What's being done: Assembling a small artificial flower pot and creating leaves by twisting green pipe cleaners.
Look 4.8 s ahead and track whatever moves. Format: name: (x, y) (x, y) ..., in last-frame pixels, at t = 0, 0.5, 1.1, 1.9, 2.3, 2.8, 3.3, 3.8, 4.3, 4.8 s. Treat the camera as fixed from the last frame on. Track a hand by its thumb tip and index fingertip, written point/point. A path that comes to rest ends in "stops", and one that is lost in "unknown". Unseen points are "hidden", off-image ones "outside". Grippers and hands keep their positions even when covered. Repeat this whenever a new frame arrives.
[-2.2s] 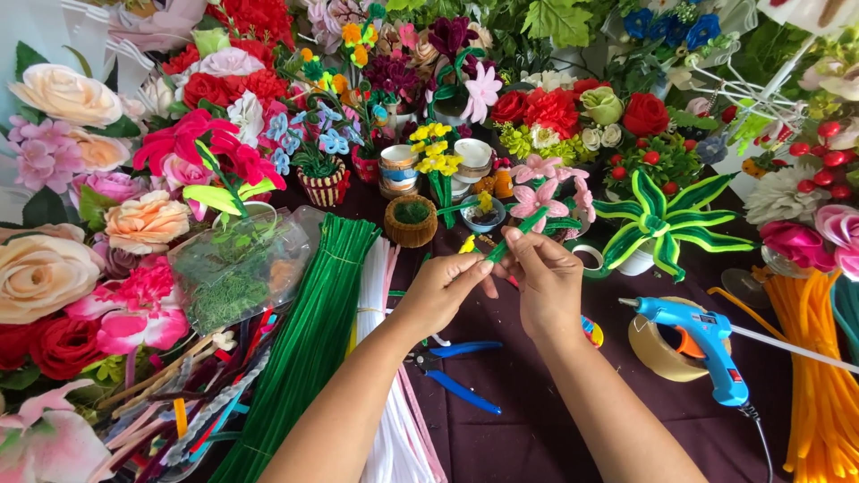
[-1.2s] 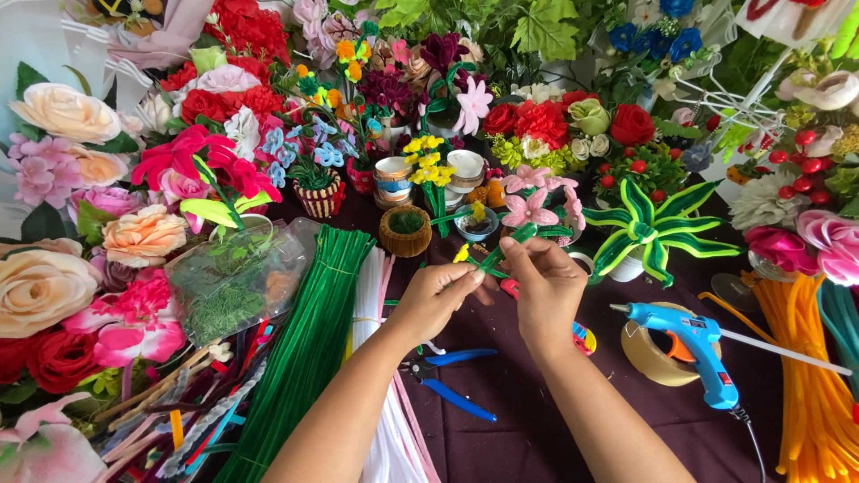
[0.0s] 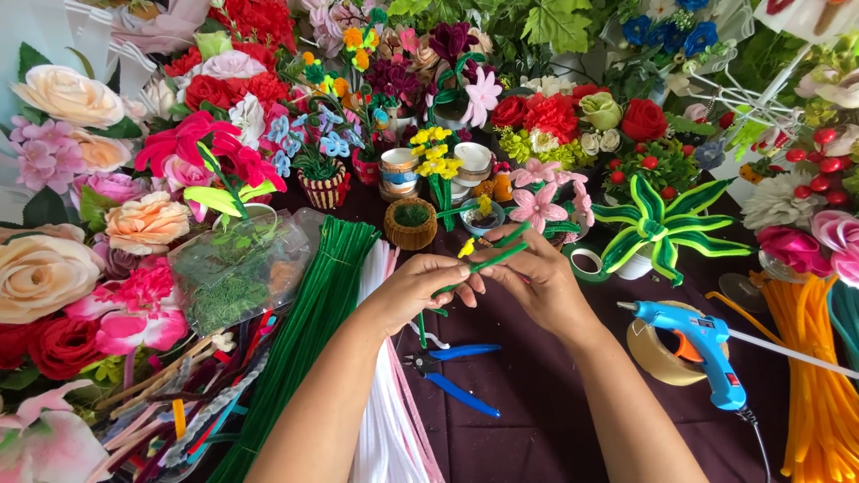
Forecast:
small bunch of short green pipe cleaners: (481, 264) (480, 275) (482, 263) (471, 275) (481, 283) (484, 249) (485, 244) (468, 273) (467, 289) (467, 277)
left hand: (468, 273)/(485, 284) (476, 286)/(490, 298) (481, 276)/(491, 281) (466, 279)/(478, 300) (479, 290)/(490, 311) (474, 271)/(464, 289) (471, 267)/(476, 269) (478, 267)/(479, 252) (472, 269)/(472, 275) (463, 247)/(467, 247)
right hand: (482, 269)/(473, 256) (478, 278)/(472, 282) (489, 269)/(487, 271) (486, 270)/(467, 259) (483, 285)/(479, 283) (482, 258)/(483, 257) (487, 252)/(483, 260) (487, 265)/(486, 263) (478, 260)/(469, 265) (462, 256)/(468, 248)

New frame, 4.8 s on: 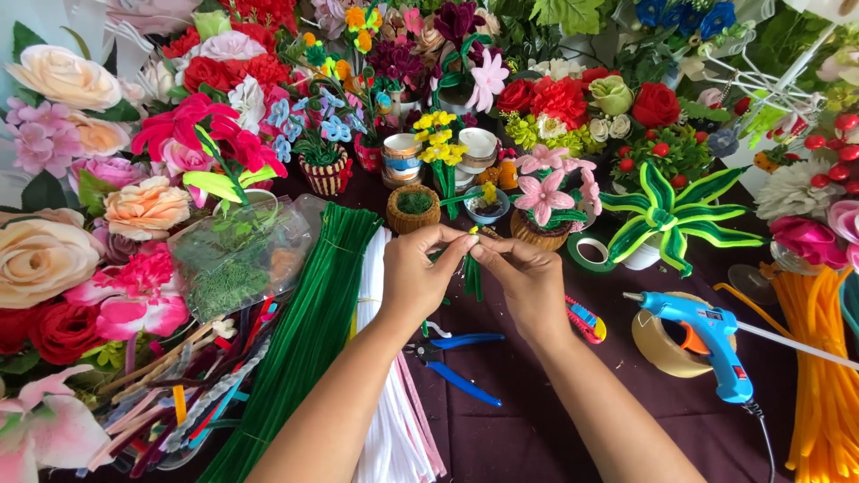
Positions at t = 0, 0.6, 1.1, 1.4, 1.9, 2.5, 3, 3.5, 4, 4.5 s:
small bunch of short green pipe cleaners: (472, 268) (471, 268) (466, 267) (466, 257) (463, 254) (465, 245) stops
left hand: (469, 238)/(474, 238) (480, 254)/(477, 240) (469, 245)/(467, 240) (465, 240)/(464, 226) (462, 240)/(461, 227) (458, 232)/(458, 221) (458, 229)/(459, 221) (463, 236)/(464, 227) (462, 237)/(464, 223) (463, 242)/(471, 220)
right hand: (468, 248)/(474, 239) (475, 248)/(479, 238) (470, 248)/(472, 237) (458, 269)/(471, 240) (461, 267)/(467, 225) (467, 258)/(468, 237) (470, 254)/(468, 256) (471, 260)/(474, 253) (464, 257)/(464, 255) (465, 265)/(471, 260)

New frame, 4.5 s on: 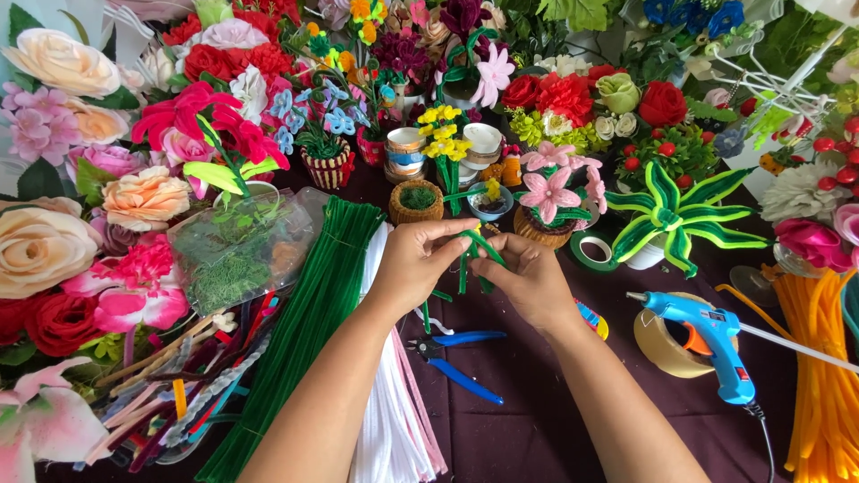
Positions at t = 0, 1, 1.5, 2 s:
left hand: (469, 239)/(477, 216) (456, 252)/(465, 210) (456, 234)/(465, 228) (465, 235)/(469, 229)

